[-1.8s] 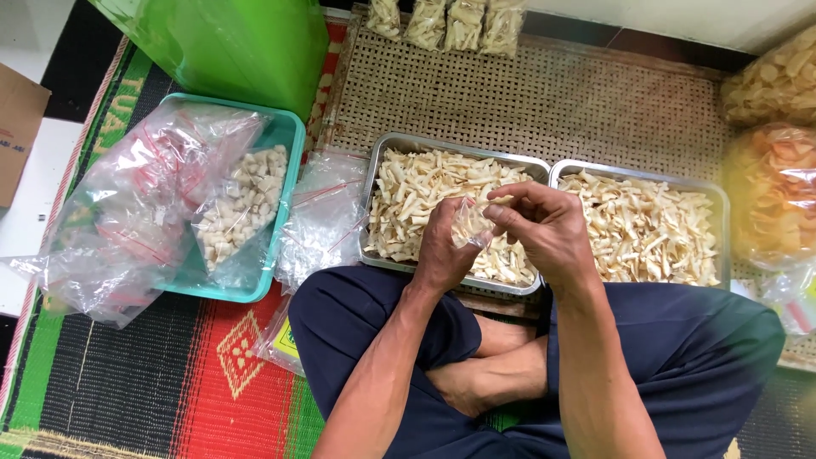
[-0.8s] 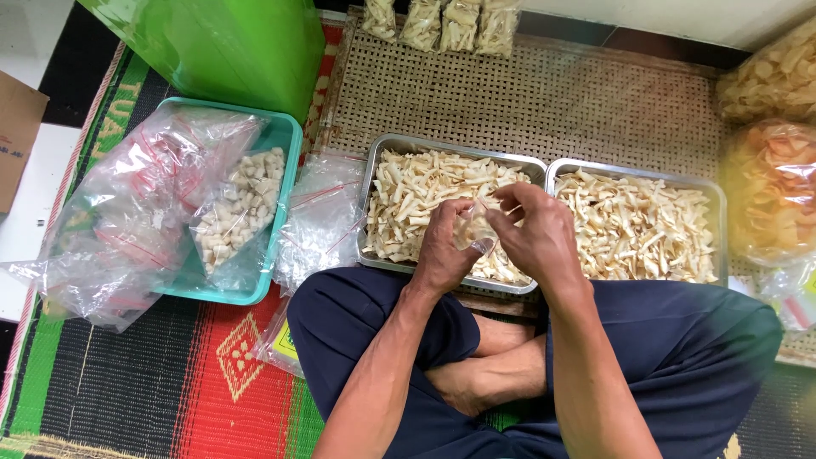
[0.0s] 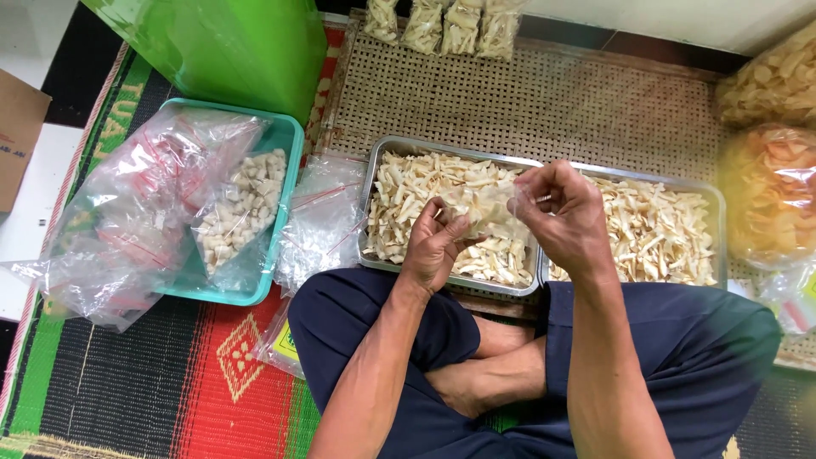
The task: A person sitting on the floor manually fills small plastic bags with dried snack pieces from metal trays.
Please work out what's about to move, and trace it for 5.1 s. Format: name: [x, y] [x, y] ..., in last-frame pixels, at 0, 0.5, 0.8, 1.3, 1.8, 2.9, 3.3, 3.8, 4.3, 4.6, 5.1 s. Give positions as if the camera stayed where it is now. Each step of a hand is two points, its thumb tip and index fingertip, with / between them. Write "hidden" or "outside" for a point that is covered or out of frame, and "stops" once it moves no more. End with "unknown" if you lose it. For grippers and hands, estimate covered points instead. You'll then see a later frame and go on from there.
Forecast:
small clear zip bag of snack pieces: [488, 213] [478, 202] [478, 210] [489, 253] [486, 249] [460, 224] [462, 223] [472, 245] [473, 253] stops
left hand: [460, 219]/[448, 212] [451, 212]/[437, 201] [504, 246]/[437, 173] [492, 300]/[503, 251] [497, 299]/[512, 243] [484, 253]/[471, 217] [475, 245]/[471, 201] [459, 237]/[495, 215] [462, 224]/[493, 222] [467, 238]/[506, 238] [451, 227]/[503, 225]
right hand: [514, 199]/[527, 196] [512, 208]/[526, 204] [513, 205]/[511, 198] [501, 229]/[492, 224] [496, 208]/[498, 187] [476, 264]/[477, 257] [512, 233]/[515, 223] [505, 198]/[496, 188] [494, 228]/[488, 228] [488, 228]/[490, 232] [495, 227]/[503, 239]

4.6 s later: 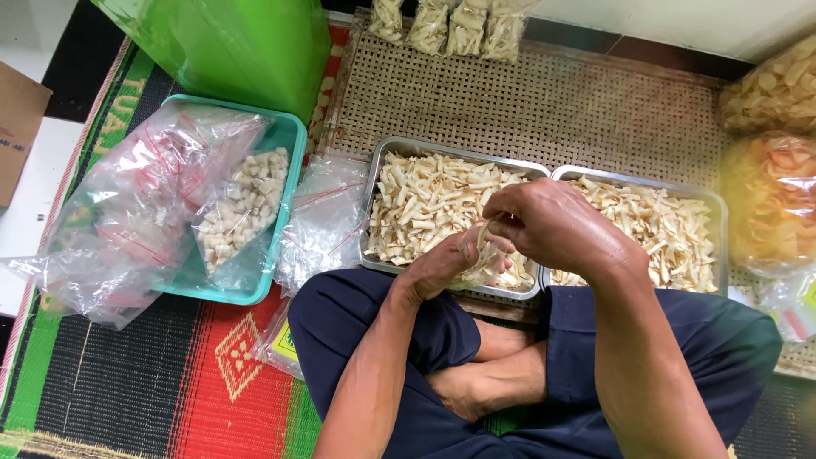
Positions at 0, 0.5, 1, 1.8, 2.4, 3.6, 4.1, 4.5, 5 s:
small clear zip bag of snack pieces: [482, 256] [478, 257] [475, 262] [482, 236] [460, 202] [467, 217] [479, 226] [478, 244] [476, 245]
pale dried snack strip: hidden hidden hidden hidden hidden [520, 238] [503, 212] [490, 225] [479, 212]
left hand: [470, 239]/[509, 240] [455, 228]/[506, 226] [455, 229]/[500, 225] [496, 269]/[491, 233] [488, 233]/[473, 217] [486, 250]/[473, 205] [495, 263]/[480, 226] [500, 273]/[491, 228] [501, 269]/[483, 240]
right hand: [492, 230]/[494, 233] [499, 229]/[507, 241] [482, 238]/[476, 232] [503, 218]/[507, 225] [541, 174]/[546, 169] [515, 245]/[519, 232] [503, 220]/[507, 204] [483, 234]/[487, 217] [478, 219]/[485, 202]

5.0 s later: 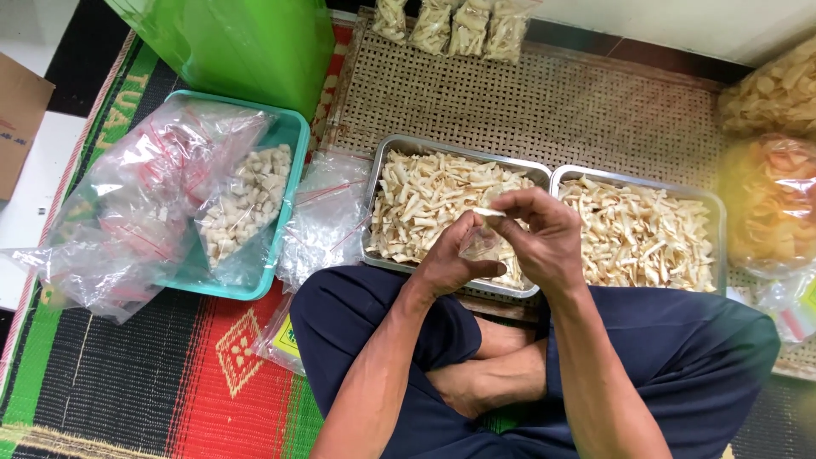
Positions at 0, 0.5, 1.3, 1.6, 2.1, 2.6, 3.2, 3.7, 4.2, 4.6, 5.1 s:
small clear zip bag of snack pieces: [483, 245] [484, 243] [491, 247] [491, 251] [487, 248] [488, 254] [470, 202] [467, 200] [469, 203] [467, 204] [469, 213]
pale dried snack strip: [488, 212] [489, 237] hidden hidden hidden hidden hidden hidden hidden hidden hidden
left hand: [508, 269]/[490, 240] [506, 266]/[490, 233] [507, 274]/[500, 242] [511, 276]/[503, 243] [505, 268]/[499, 237] [505, 275]/[505, 238] [481, 231]/[470, 219] [478, 223]/[466, 225] [475, 230]/[467, 220] [476, 228]/[470, 217] [485, 234]/[475, 218]
right hand: [487, 219]/[495, 202] [495, 235]/[492, 227] [512, 250]/[503, 247] [503, 256]/[487, 253] [507, 248]/[485, 244] [508, 244]/[509, 248] [540, 218]/[544, 214] [513, 329]/[521, 341] [498, 324]/[509, 325] [502, 312]/[503, 319] [504, 330]/[508, 326]

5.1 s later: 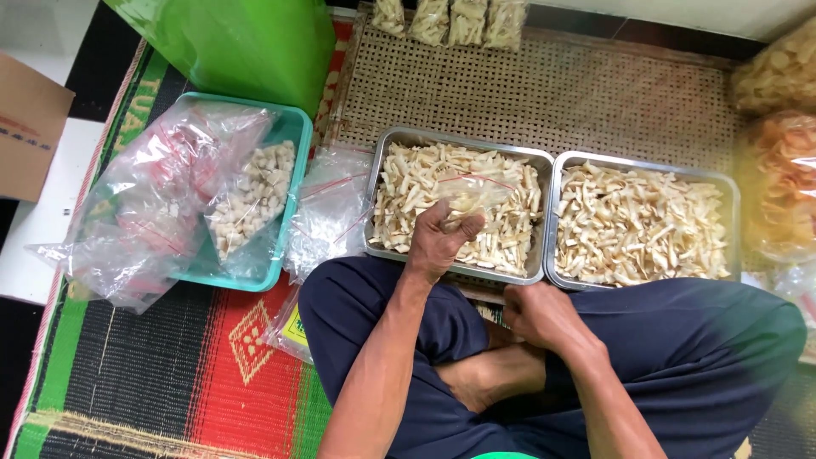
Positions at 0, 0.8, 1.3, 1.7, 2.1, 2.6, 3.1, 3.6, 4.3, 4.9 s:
small clear zip bag of snack pieces: [469, 200] [485, 212] [475, 217] [473, 213] [478, 202] [466, 204] [504, 211] [495, 199] [472, 206] [471, 207]
left hand: [485, 220]/[476, 206] [508, 245]/[482, 191] [486, 226]/[478, 190] [501, 229]/[486, 203] [499, 221]/[476, 195] [497, 216]/[462, 182] [494, 219]/[474, 198] [470, 226]/[466, 208] [503, 226]/[471, 176] [501, 223]/[476, 177]
right hand: [510, 317]/[514, 314] [498, 202]/[504, 211] [480, 213]/[499, 185] [492, 189]/[486, 198] [505, 167]/[503, 168] [479, 255]/[482, 242] [493, 243]/[500, 234] [495, 229]/[500, 213] [486, 226]/[484, 220] [488, 210]/[478, 199]

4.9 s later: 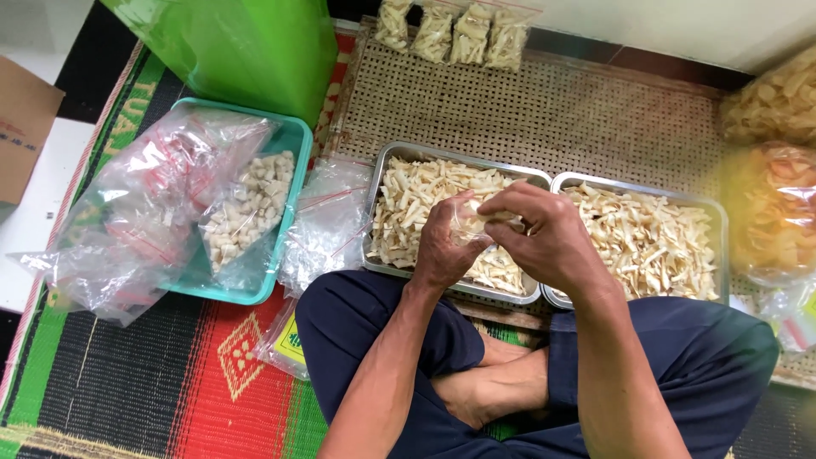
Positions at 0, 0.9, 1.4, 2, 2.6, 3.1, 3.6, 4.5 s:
small clear zip bag of snack pieces: [471, 222] [468, 218] [472, 213] [476, 215] [473, 215] [471, 218] [471, 202] [490, 222]
left hand: [498, 238]/[474, 192] [501, 234]/[469, 190] [490, 235]/[465, 198] [470, 235]/[463, 199] [469, 236]/[460, 201] [490, 221]/[474, 198] [503, 214]/[476, 193] [519, 240]/[489, 196]
right hand: [488, 226]/[479, 215] [481, 234]/[492, 234] [490, 199]/[499, 212] [516, 200]/[499, 197] [488, 212]/[498, 212] [457, 233]/[474, 235] [488, 291]/[492, 258] [548, 224]/[552, 216]

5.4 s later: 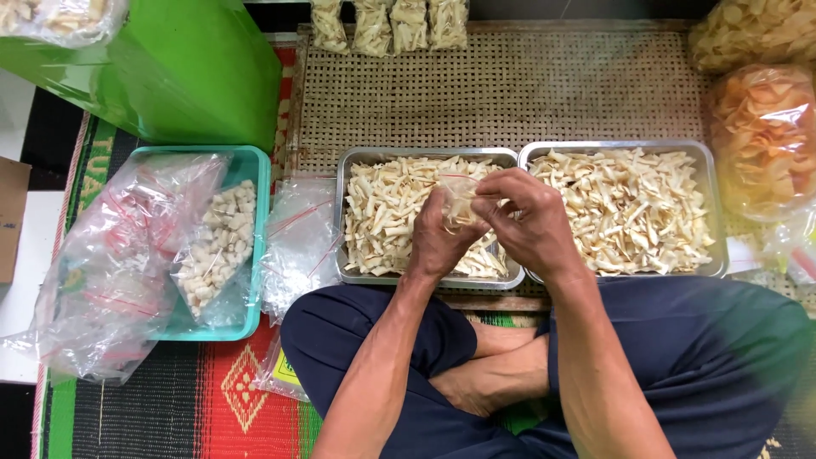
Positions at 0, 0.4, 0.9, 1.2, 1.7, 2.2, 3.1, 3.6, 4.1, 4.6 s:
small clear zip bag of snack pieces: [460, 203] [463, 204] [468, 210] [466, 200] [462, 199] [453, 202] [442, 204] [450, 206] [451, 203] [444, 200]
pinch of pale dried snack strips: hidden hidden hidden hidden hidden hidden hidden [501, 184] [460, 173] [446, 193]
left hand: [497, 225]/[468, 199] [488, 222]/[462, 194] [488, 231]/[465, 204] [489, 229]/[473, 204] [488, 223]/[472, 202] [496, 224]/[442, 158] [479, 217]/[440, 183] [481, 218]/[456, 189] [476, 215]/[451, 186] [467, 211]/[442, 181]
right hand: [472, 199]/[475, 194] [482, 214]/[488, 205] [488, 209]/[487, 215] [472, 201]/[484, 189] [483, 202]/[484, 199] [460, 212]/[463, 207] [482, 248]/[480, 247] [507, 192]/[516, 191] [471, 180]/[473, 181] [468, 207]/[469, 204]

